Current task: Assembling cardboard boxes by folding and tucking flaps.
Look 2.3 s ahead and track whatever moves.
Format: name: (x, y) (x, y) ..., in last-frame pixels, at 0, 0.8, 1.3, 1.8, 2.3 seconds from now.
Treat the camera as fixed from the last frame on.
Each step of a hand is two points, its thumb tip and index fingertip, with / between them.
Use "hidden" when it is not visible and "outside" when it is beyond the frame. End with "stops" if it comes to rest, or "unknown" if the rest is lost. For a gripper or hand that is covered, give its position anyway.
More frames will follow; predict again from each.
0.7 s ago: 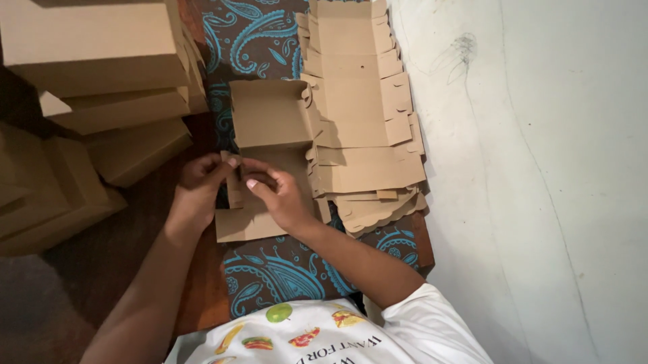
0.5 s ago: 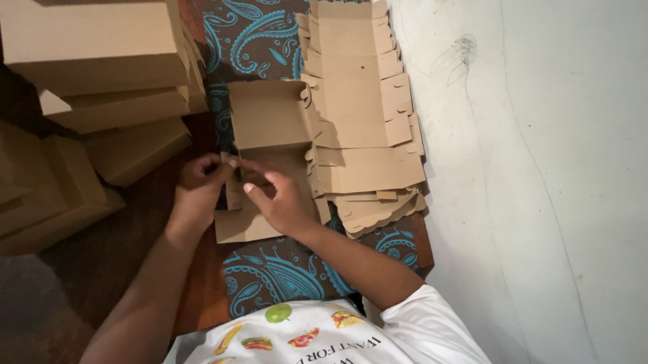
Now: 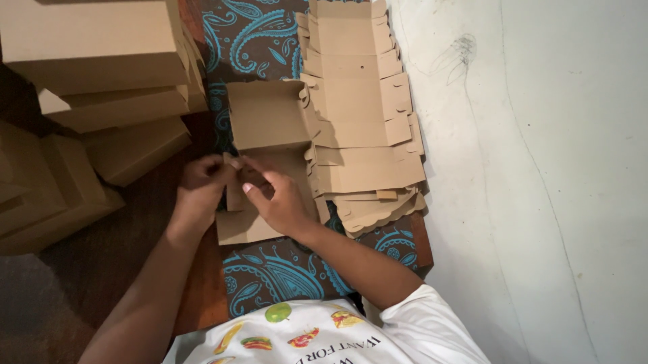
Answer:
right hand: (244, 186)/(246, 180) (242, 185)/(238, 164) (254, 178)/(258, 181) (253, 181)/(252, 176) (250, 168)/(245, 154)

